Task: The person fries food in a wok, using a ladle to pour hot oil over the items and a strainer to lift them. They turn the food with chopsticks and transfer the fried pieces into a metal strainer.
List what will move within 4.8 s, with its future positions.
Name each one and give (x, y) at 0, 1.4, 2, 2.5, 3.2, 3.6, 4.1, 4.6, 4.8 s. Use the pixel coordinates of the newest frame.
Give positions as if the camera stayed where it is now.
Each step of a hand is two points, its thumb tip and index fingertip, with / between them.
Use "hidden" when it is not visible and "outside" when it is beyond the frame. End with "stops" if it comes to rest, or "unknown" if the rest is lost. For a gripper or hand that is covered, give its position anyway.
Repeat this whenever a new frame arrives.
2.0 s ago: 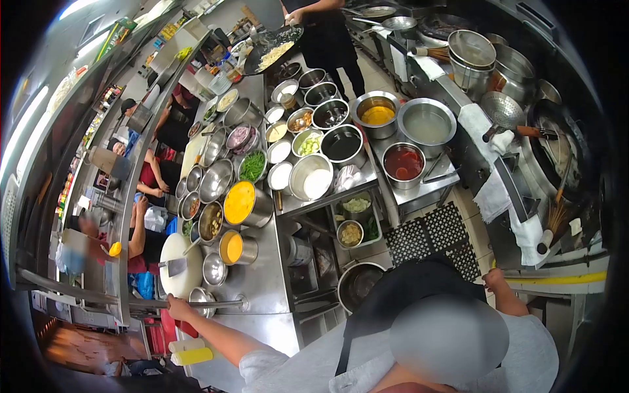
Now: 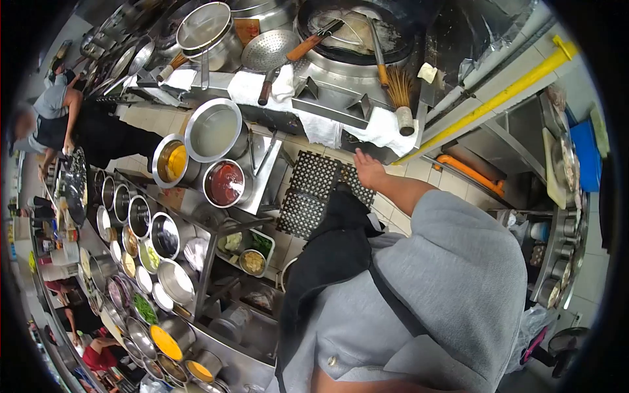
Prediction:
long metal ladle with wooden handle: (377, 47) (409, 29) (370, 41) (373, 26) (365, 34) (400, 25) (382, 26) (371, 30) (374, 30)
wire mesh strainer with wooden handle: (336, 31) (334, 1) (320, 11) (324, 16) (314, 4) outside outside outside outside
pale piece of frying chicken: hidden (351, 17) (333, 10) (329, 7) (328, 3) outside outside outside outside

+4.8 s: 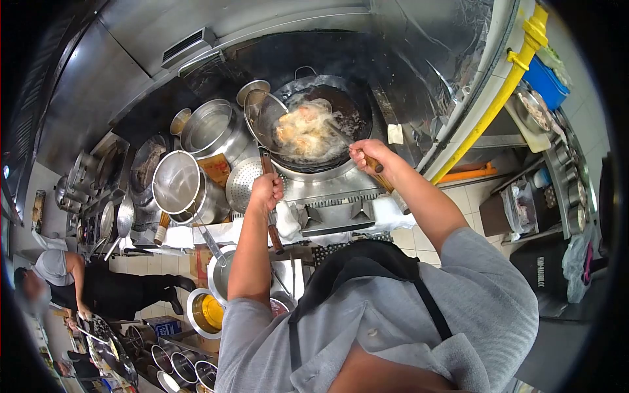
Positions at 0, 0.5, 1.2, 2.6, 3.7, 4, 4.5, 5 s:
long metal ladle with wooden handle: (342, 136) (345, 129) (344, 117) (344, 130) (331, 130) (338, 117) (351, 125) (343, 104)
wire mesh strainer with wooden handle: (263, 128) (262, 115) (285, 113) (279, 113) (291, 138) (288, 134) (265, 136) (287, 131)
golden rectangular piece of fried meat: hidden (317, 108) (322, 107) (311, 118) (299, 122) (297, 122) (272, 126) (296, 122)
pale piece of frying chicken: (301, 128) (323, 140) stops
left hand: (277, 173)/(275, 177) (271, 170)/(271, 170) (296, 154)/(293, 157) (293, 157)/(291, 157) (299, 167)/(305, 168) (293, 167)/(293, 171) (277, 174)/(279, 177) (298, 161)/(298, 161)
right hand: (352, 145)/(355, 148) (355, 144)/(359, 146) (356, 143)/(360, 141) (352, 145)/(355, 150) (349, 154)/(352, 151) (354, 145)/(357, 141) (363, 129)/(366, 132) (357, 107)/(365, 110)

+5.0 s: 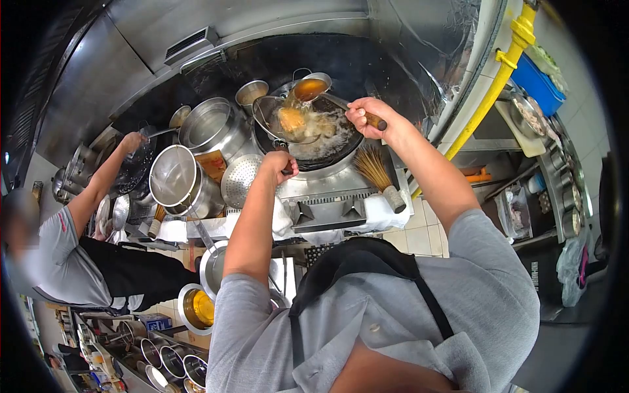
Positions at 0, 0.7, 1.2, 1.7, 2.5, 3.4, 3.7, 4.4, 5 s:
long metal ladle with wooden handle: (336, 101) (328, 104) (327, 102) (341, 115) (328, 103) (323, 103) (342, 99) (328, 99) (330, 109)
wire mesh strainer with wooden handle: (282, 128) (280, 126) (277, 128) (264, 132) (275, 134) (272, 134) (264, 130) (270, 132) (281, 141)
golden rectangular piece of fried meat: (291, 119) (289, 118) (285, 119) (271, 123) (284, 125) (284, 126) (271, 119) (278, 121) (289, 128)
left hand: (291, 156)/(292, 156) (289, 154)/(291, 154) (287, 157)/(288, 158) (276, 163)/(278, 165) (287, 165)/(287, 166) (284, 169)/(285, 171) (273, 169)/(273, 171) (281, 165)/(282, 166) (286, 168)/(290, 172)
right hand: (350, 105)/(357, 107) (340, 113)/(346, 115) (340, 119)/(343, 124) (347, 123)/(352, 127) (342, 109)/(348, 111) (341, 126)/(343, 128) (353, 121)/(357, 120) (341, 104)/(349, 105) (341, 112)/(347, 114)

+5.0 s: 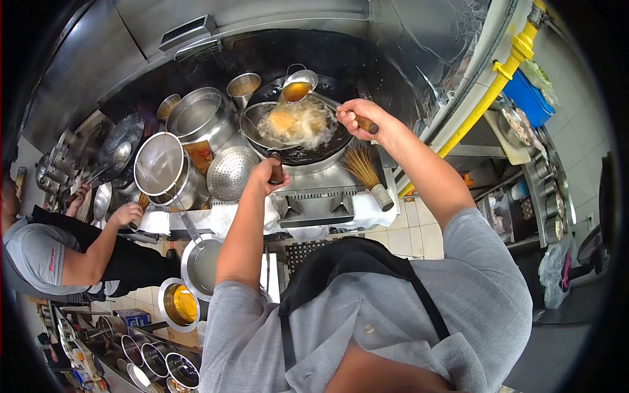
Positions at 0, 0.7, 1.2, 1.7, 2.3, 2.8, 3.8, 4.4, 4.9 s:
long metal ladle with wooden handle: (328, 103) (327, 91) (370, 123) (363, 134) (354, 115) (338, 101) (350, 132) (342, 99) (355, 132)
wire mesh strainer with wooden handle: (272, 134) (282, 128) (282, 128) (279, 120) (268, 127) (282, 129) (257, 125) (283, 126) (259, 125)
golden rectangular piece of fried meat: (281, 121) (287, 114) (287, 114) (287, 110) (278, 118) (290, 119) (263, 115) (292, 115) (266, 115)
left hand: (278, 161)/(281, 165) (344, 249)/(345, 247) (305, 215)/(328, 221) (283, 150)/(283, 154) (273, 166)/(273, 170) (288, 166)/(289, 169) (268, 167)/(269, 172) (291, 167)/(292, 170) (270, 167)/(271, 172)
right hand: (340, 107)/(345, 109) (349, 114)/(353, 116) (396, 150)/(400, 153) (378, 154)/(382, 158) (375, 121)/(373, 127) (350, 107)/(357, 111) (373, 138)/(371, 143) (354, 116)/(359, 122) (374, 157)/(375, 161)

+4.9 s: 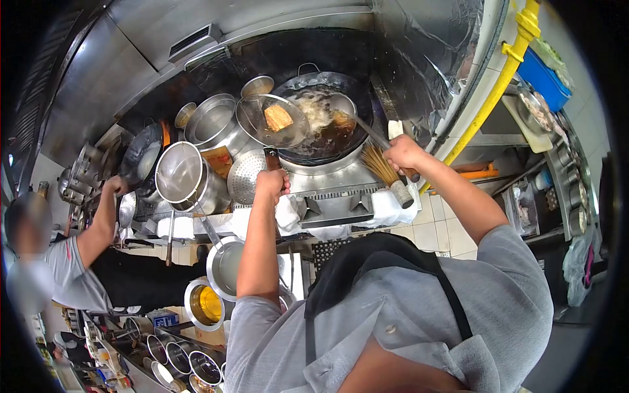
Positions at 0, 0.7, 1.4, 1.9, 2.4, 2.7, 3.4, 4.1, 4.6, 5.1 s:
long metal ladle with wooden handle: (368, 130) (354, 115) (344, 109) (339, 128) (362, 136) (354, 137) (331, 101) (362, 127) (338, 96) (340, 104)
wire mesh strainer with wooden handle: (271, 129) (294, 134) (298, 134) (298, 137) (269, 133) (267, 132) (284, 125) (275, 127) (287, 124) (287, 126)
golden rectangular piece of fried meat: (278, 118) (304, 124) (305, 120) (301, 125) (274, 123) (270, 123) (290, 117) (280, 118) (295, 115) (295, 117)
left hand: (285, 171)/(286, 175) (303, 172)/(304, 175) (306, 167)/(309, 169) (308, 164)/(307, 168) (290, 174)/(286, 180) (289, 175)/(286, 181) (305, 170)/(301, 174) (295, 170)/(291, 174) (306, 170)/(301, 173) (305, 168)/(300, 171)
right hand: (388, 154)/(390, 157) (370, 124)/(376, 127) (362, 132)/(368, 136) (364, 151)/(366, 149) (384, 157)/(386, 161) (379, 141)/(373, 147) (351, 120)/(356, 123) (387, 131)/(382, 136) (355, 104)/(360, 107) (359, 122)/(362, 125)

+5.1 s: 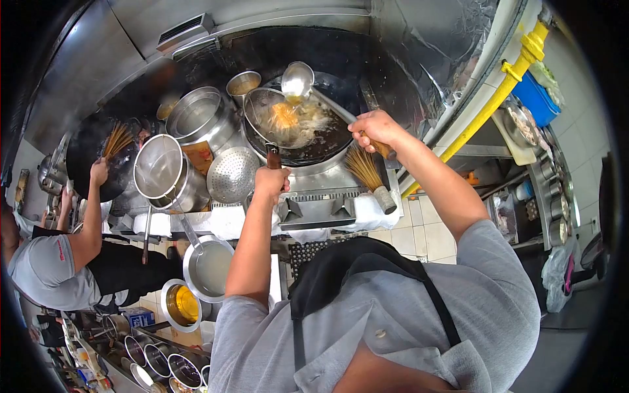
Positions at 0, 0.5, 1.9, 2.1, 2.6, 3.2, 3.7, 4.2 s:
long metal ladle with wooden handle: (333, 106) (357, 135) (353, 145) (350, 136) (338, 107) (352, 142) (348, 141) (340, 107)
wire mesh strainer with wooden handle: (274, 125) (261, 127) (258, 129) (262, 131) (278, 126) (258, 127) (253, 130) (281, 127)
golden rectangular piece of fried meat: (284, 116) (268, 117) (264, 119) (268, 122) (287, 117) (264, 117) (260, 121) (290, 119)
left hand: (290, 169)/(285, 172) (278, 171)/(273, 177) (277, 174)/(274, 179) (280, 175)/(277, 180) (295, 172)/(291, 176) (278, 169)/(276, 174) (275, 174)/(272, 180) (299, 173)/(295, 176)
right hand: (351, 127)/(354, 129) (375, 146)/(376, 150) (377, 156)/(373, 161) (379, 145)/(373, 151) (355, 124)/(360, 127) (374, 171)/(377, 173) (374, 148)/(369, 154) (356, 127)/(360, 132)

